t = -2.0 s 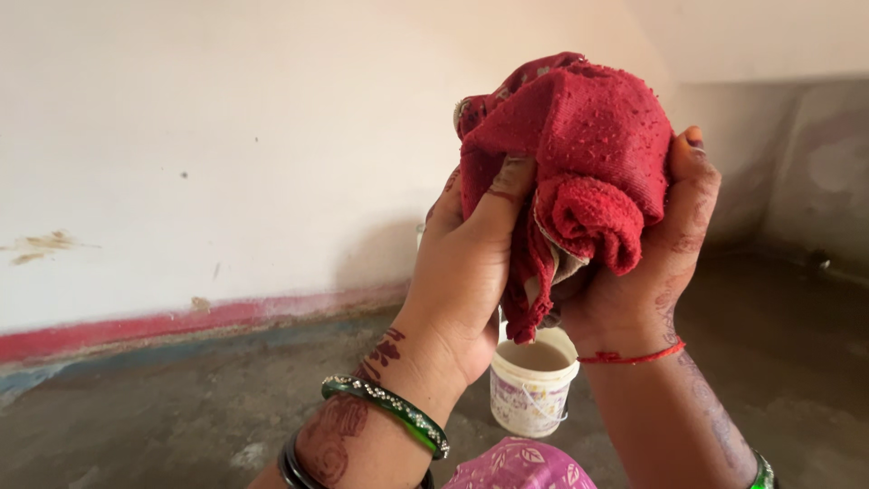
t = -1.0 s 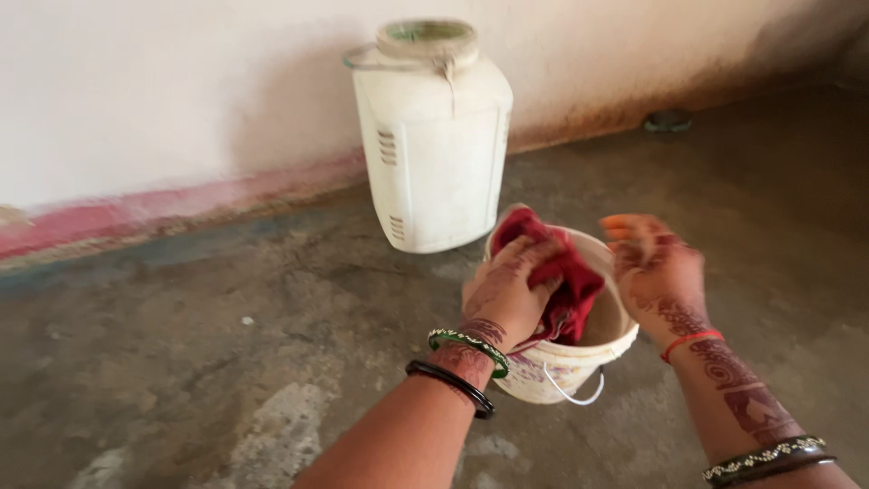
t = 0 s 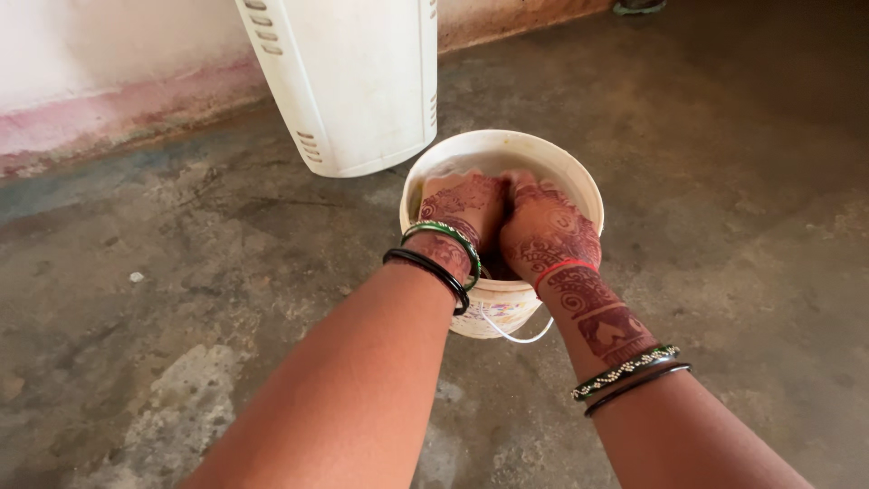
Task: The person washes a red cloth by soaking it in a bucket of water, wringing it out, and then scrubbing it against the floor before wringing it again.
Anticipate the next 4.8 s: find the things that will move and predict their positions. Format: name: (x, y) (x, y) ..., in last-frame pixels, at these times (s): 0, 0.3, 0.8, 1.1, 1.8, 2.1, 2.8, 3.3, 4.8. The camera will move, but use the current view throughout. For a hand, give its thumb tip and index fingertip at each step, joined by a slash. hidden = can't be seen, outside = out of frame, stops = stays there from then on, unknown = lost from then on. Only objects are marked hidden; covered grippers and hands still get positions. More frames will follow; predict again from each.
red patterned cloth: (497, 244) (497, 260) (499, 264) (500, 261) (509, 208) (556, 175) (549, 177) (531, 202) (509, 218)
left hand: (498, 208)/(494, 208) (515, 217)/(512, 193) (527, 259)/(518, 233) (521, 257)/(510, 230) (498, 179)/(515, 151) (525, 140)/(536, 116) (596, 120)/(476, 102) (524, 138)/(531, 149) (473, 155)/(497, 151)
right hand: (510, 216)/(511, 184) (533, 195)/(533, 160) (524, 193)/(532, 174) (522, 185)/(536, 166) (558, 142)/(550, 140) (676, 115)/(534, 118) (625, 120)/(586, 126) (574, 137)/(546, 135) (537, 156)/(500, 165)

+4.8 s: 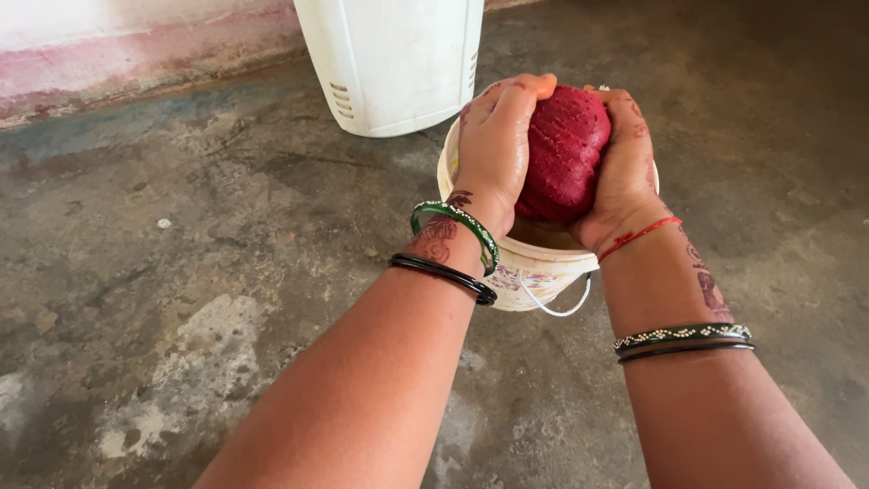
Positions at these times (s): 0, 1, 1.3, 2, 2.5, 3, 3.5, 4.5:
red patterned cloth: (563, 152) (572, 150) (575, 139) outside hidden hidden hidden outside
left hand: (535, 85)/(557, 84) (547, 89)/(563, 89) (554, 72)/(544, 110) unknown
right hand: (602, 86)/(558, 99) (625, 89)/(596, 91) (657, 94)/(624, 83) (163, 133)/(150, 92) unknown

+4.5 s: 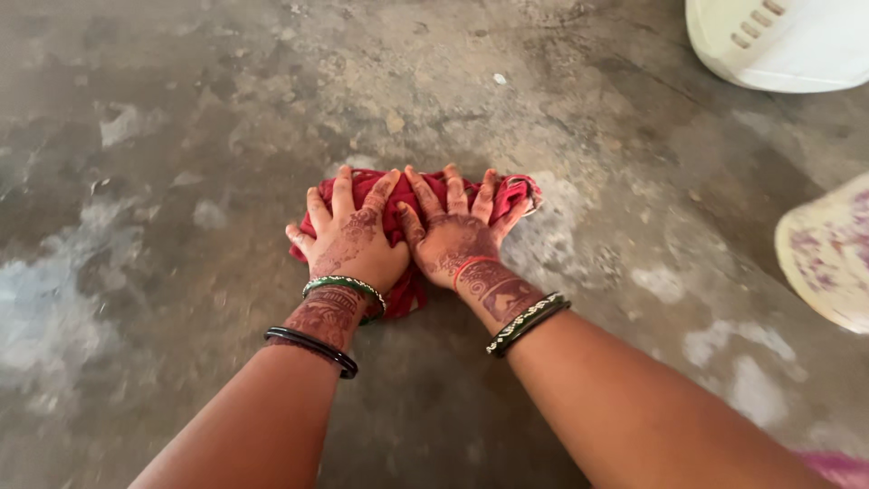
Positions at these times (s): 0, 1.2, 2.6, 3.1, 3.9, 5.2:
red patterned cloth: (405, 221) (395, 256) (384, 243) (379, 221) (365, 145) (374, 142)
left hand: (405, 249)/(393, 174) (398, 291)/(395, 224) (381, 269)/(381, 207) (369, 246)/(352, 176) (360, 175)/(342, 106) (369, 175)/(357, 97)
right hand: (403, 217)/(416, 174) (389, 278)/(413, 224) (372, 267)/(404, 217) (363, 246)/(406, 194) (354, 175)/(391, 131) (362, 180)/(396, 126)

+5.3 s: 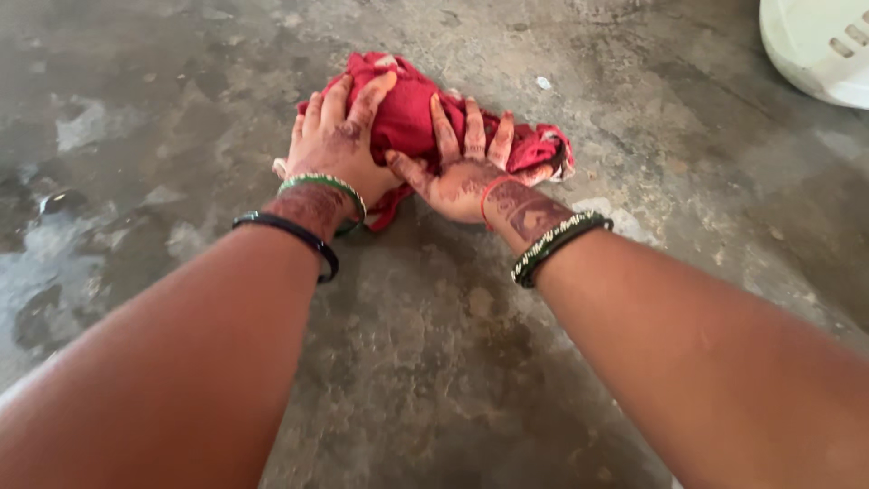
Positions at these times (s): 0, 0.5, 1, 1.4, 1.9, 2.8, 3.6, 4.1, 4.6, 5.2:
red patterned cloth: (410, 125) (415, 148) (428, 281) (436, 265) (413, 149) (421, 232) (421, 180) (421, 103) (417, 152) (402, 256)
left hand: (399, 167)/(387, 74) (407, 187)/(394, 101) (412, 332)/(403, 242) (426, 312)/(411, 226) (402, 187)/(388, 96) (417, 279)/(399, 191) (409, 227)/(397, 132) (409, 149)/(397, 45) (400, 207)/(389, 107) (384, 235)/(343, 198)
right hand: (392, 170)/(430, 111) (403, 189)/(445, 128) (410, 338)/(454, 258) (420, 317)/(464, 238) (406, 191)/(446, 131) (402, 288)/(447, 214) (406, 235)/(440, 164) (393, 146)/(446, 78) (396, 206)/(445, 133) (362, 265)/(430, 191)

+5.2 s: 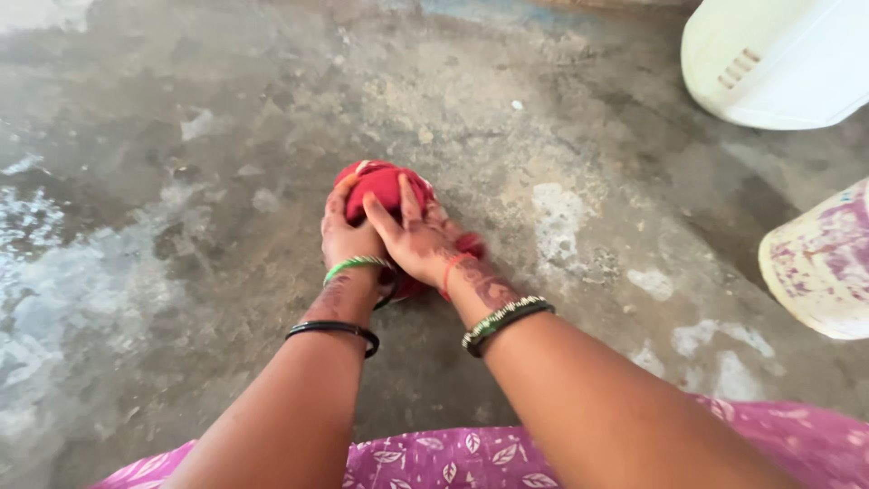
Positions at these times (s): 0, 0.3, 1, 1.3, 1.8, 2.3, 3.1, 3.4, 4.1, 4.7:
red patterned cloth: (390, 211) (343, 148) hidden hidden hidden (163, 138) (229, 94) (224, 71) (279, 215) (254, 106)
left hand: (379, 198)/(353, 173) (301, 125)/(322, 112) unknown
right hand: (364, 204)/(409, 172) (398, 78)/(421, 64) unknown

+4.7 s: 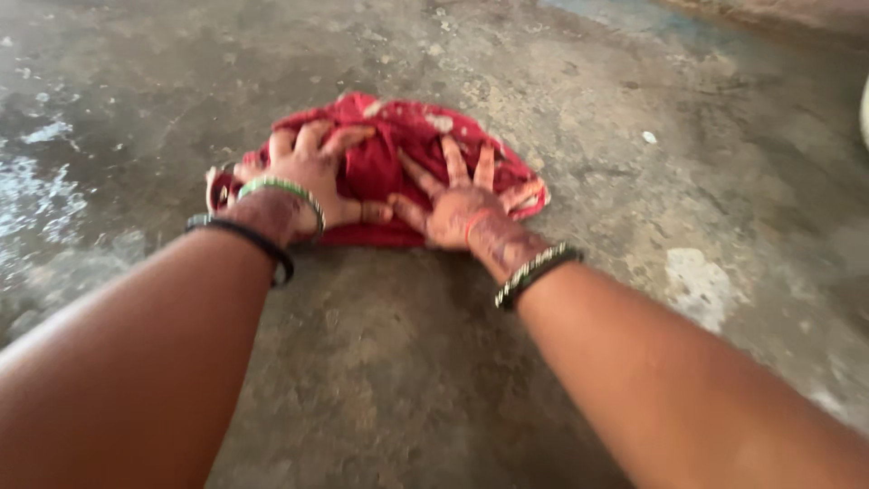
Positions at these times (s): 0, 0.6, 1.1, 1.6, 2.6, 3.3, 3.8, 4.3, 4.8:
red patterned cloth: (386, 170) (405, 193) (433, 304) (422, 221) (439, 266) (449, 276) (441, 190) (446, 232) (452, 312)
left hand: (389, 224)/(363, 130) (414, 244)/(388, 161) (439, 365)/(419, 274) (425, 273)/(409, 186) (446, 316)/(425, 237) (457, 332)/(436, 249) (448, 234)/(430, 155) (449, 280)/(431, 201) (458, 378)/(435, 286)
right hand: (387, 205)/(397, 151) (416, 228)/(427, 179) (441, 344)/(449, 288) (429, 259)/(441, 213) (449, 298)/(458, 256) (464, 311)/(472, 268) (449, 221)/(462, 182) (455, 263)/(464, 221) (460, 348)/(468, 297)

